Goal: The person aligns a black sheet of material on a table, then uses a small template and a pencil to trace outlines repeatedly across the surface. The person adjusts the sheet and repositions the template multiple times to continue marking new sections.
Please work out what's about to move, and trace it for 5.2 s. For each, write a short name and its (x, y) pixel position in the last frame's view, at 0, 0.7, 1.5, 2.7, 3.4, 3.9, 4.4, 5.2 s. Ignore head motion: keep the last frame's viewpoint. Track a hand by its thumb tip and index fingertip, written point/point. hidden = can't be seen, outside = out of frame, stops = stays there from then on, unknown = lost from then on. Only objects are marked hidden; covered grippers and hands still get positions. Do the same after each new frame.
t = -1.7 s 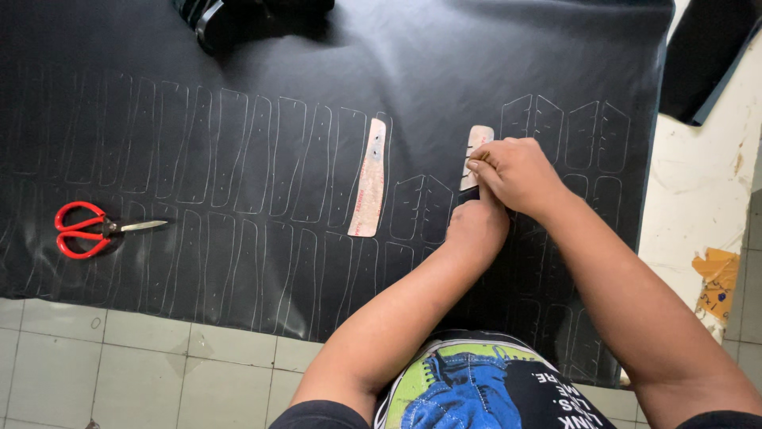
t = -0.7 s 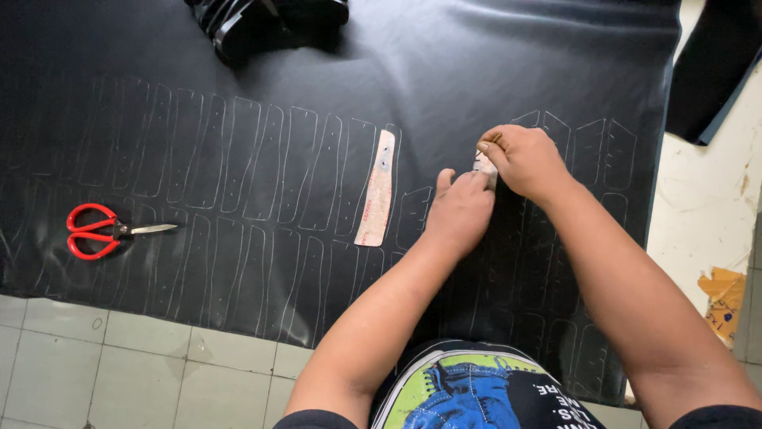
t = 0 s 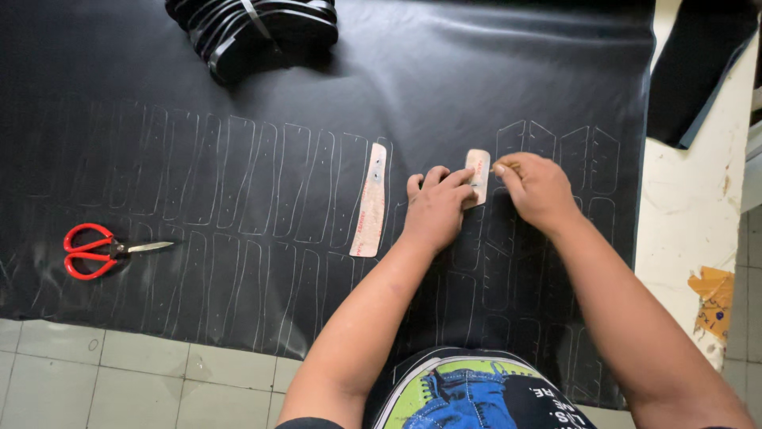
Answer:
small notched template: (476, 178) (475, 180) (471, 167) (442, 171) (441, 174) (440, 174) (440, 174) (441, 167)
thin yellow pencil: (497, 166) (480, 206) (511, 159) (458, 198) (462, 198) (462, 200) (461, 201) (471, 162)
left hand: (464, 205)/(472, 200) (461, 202)/(463, 196) (458, 209)/(459, 185) (427, 201)/(431, 168) (412, 199)/(425, 177) (412, 200)/(425, 177) (412, 198)/(426, 176) (446, 196)/(445, 184)
right hand: (499, 168)/(499, 166) (480, 208)/(478, 204) (508, 162)/(497, 168) (447, 205)/(452, 184) (459, 204)/(453, 184) (457, 205)/(452, 180) (451, 207)/(451, 180) (464, 164)/(463, 159)

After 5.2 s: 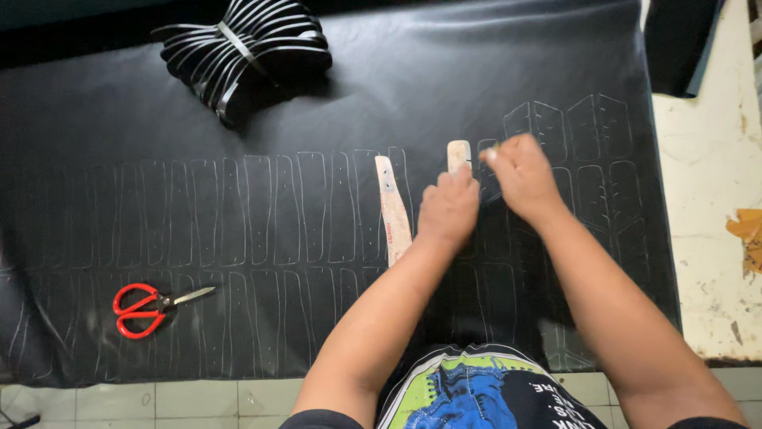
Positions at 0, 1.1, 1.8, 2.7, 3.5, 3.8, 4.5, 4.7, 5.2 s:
small notched template: (460, 163) (458, 168) (462, 167) (462, 169) (462, 168) (461, 169) (462, 169) (433, 174) (431, 173)
thin yellow pencil: (491, 153) hidden (477, 152) (484, 182) (469, 194) (489, 178) (506, 168) (485, 186) (458, 192)
left hand: (471, 191)/(467, 180) (475, 210)/(465, 177) (455, 194)/(467, 181) (450, 186)/(459, 181) (447, 183)/(450, 184) (448, 184)/(449, 184) (447, 188)/(447, 158) (418, 173)/(416, 147) (421, 191)/(418, 163)
right hand: (485, 156)/(482, 151) (450, 136)/(451, 135) (475, 152)/(475, 150) (480, 182)/(482, 180) (466, 196)/(465, 190) (478, 179)/(476, 175) (495, 163)/(484, 168) (477, 173)/(464, 175) (463, 202)/(447, 179)

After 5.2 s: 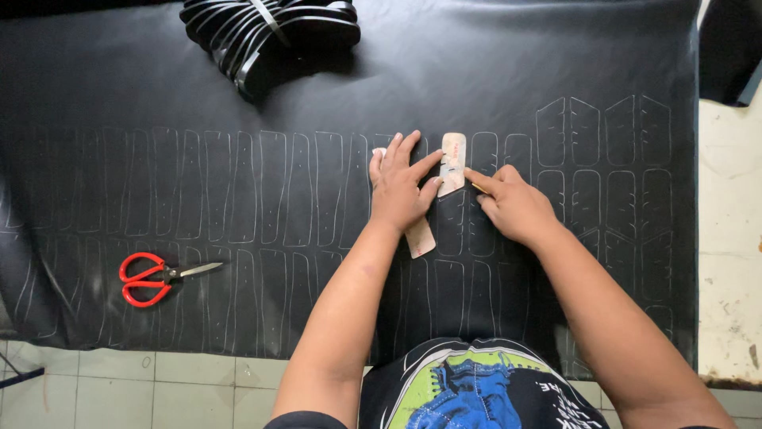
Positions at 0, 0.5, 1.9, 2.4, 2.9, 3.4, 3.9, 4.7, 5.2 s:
thin yellow pencil: (479, 187) (479, 188) hidden hidden hidden hidden hidden (479, 178) (460, 190)
left hand: (440, 182)/(440, 153) (440, 184)/(440, 155) (481, 219)/(479, 220) (479, 218)/(477, 215) (476, 205)/(447, 170) (461, 197)/(461, 187) (440, 187)/(449, 182) stops
right hand: (483, 198)/(468, 173) (480, 199)/(467, 172) (438, 187)/(439, 184) (444, 174)/(445, 173) (445, 153)/(446, 153) (443, 143)/(445, 142) (444, 126)/(447, 125) (474, 180)/(473, 177) (451, 195)/(452, 190)

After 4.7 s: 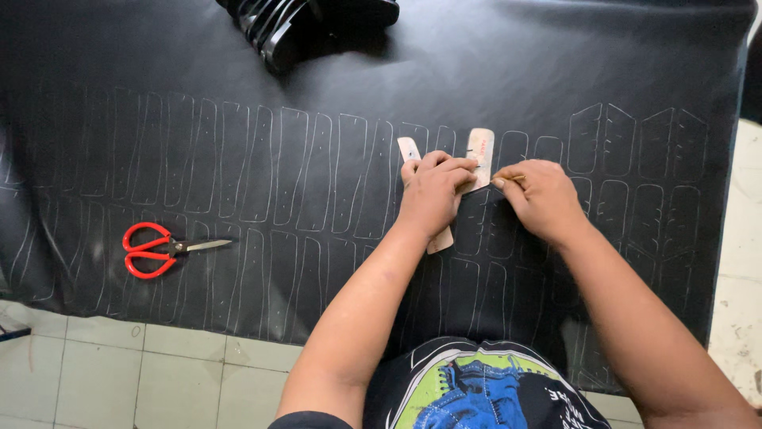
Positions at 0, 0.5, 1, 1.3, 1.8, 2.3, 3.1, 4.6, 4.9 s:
thin yellow pencil: (505, 180) (485, 190) (506, 165) (499, 167) (565, 227) (633, 307) hidden outside outside
long tapered template: (419, 191) (419, 191) (419, 191) (419, 191) (449, 214) (435, 217) (404, 220) stops
large black sheet of material: (394, 172) (394, 172) (394, 172) (394, 172) (394, 172) (394, 172) (394, 172) (382, 220) (380, 218)
left hand: (462, 187)/(471, 182) (466, 188)/(470, 180) (462, 192)/(469, 183) (462, 192)/(467, 182) (477, 199)/(487, 175) (463, 235)/(470, 204) (424, 310)/(427, 279) (386, 350)/(407, 309) (385, 351)/(407, 311)
right hand: (500, 181)/(499, 178) (475, 195)/(476, 190) (497, 166)/(495, 161) (484, 166)/(485, 163) (572, 231)/(564, 212) (625, 314)/(638, 296) (706, 398)/(721, 396) outside outside

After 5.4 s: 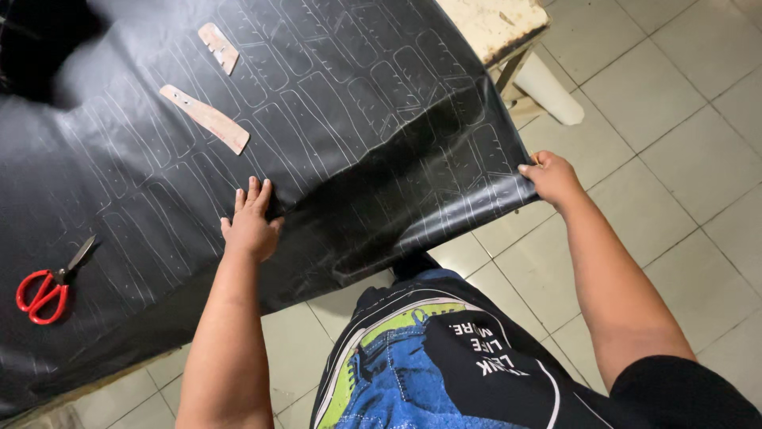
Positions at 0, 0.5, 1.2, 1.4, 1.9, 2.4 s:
thin yellow pencil: (535, 162) (531, 166) (508, 136) (459, 133) (409, 97) (370, 52)
large black sheet of material: (205, 141) (204, 141) (185, 124) stops
left hand: (281, 224)/(268, 180) (282, 224)/(267, 181) (281, 216)/(266, 179) (279, 209)/(264, 180) (259, 177)/(255, 168) (246, 145)/(223, 118)
right hand: (517, 166)/(521, 164) (510, 167)/(520, 167) (492, 137)/(498, 140) (451, 133)/(451, 131) (415, 95)/(403, 92) (372, 62)/(364, 54)

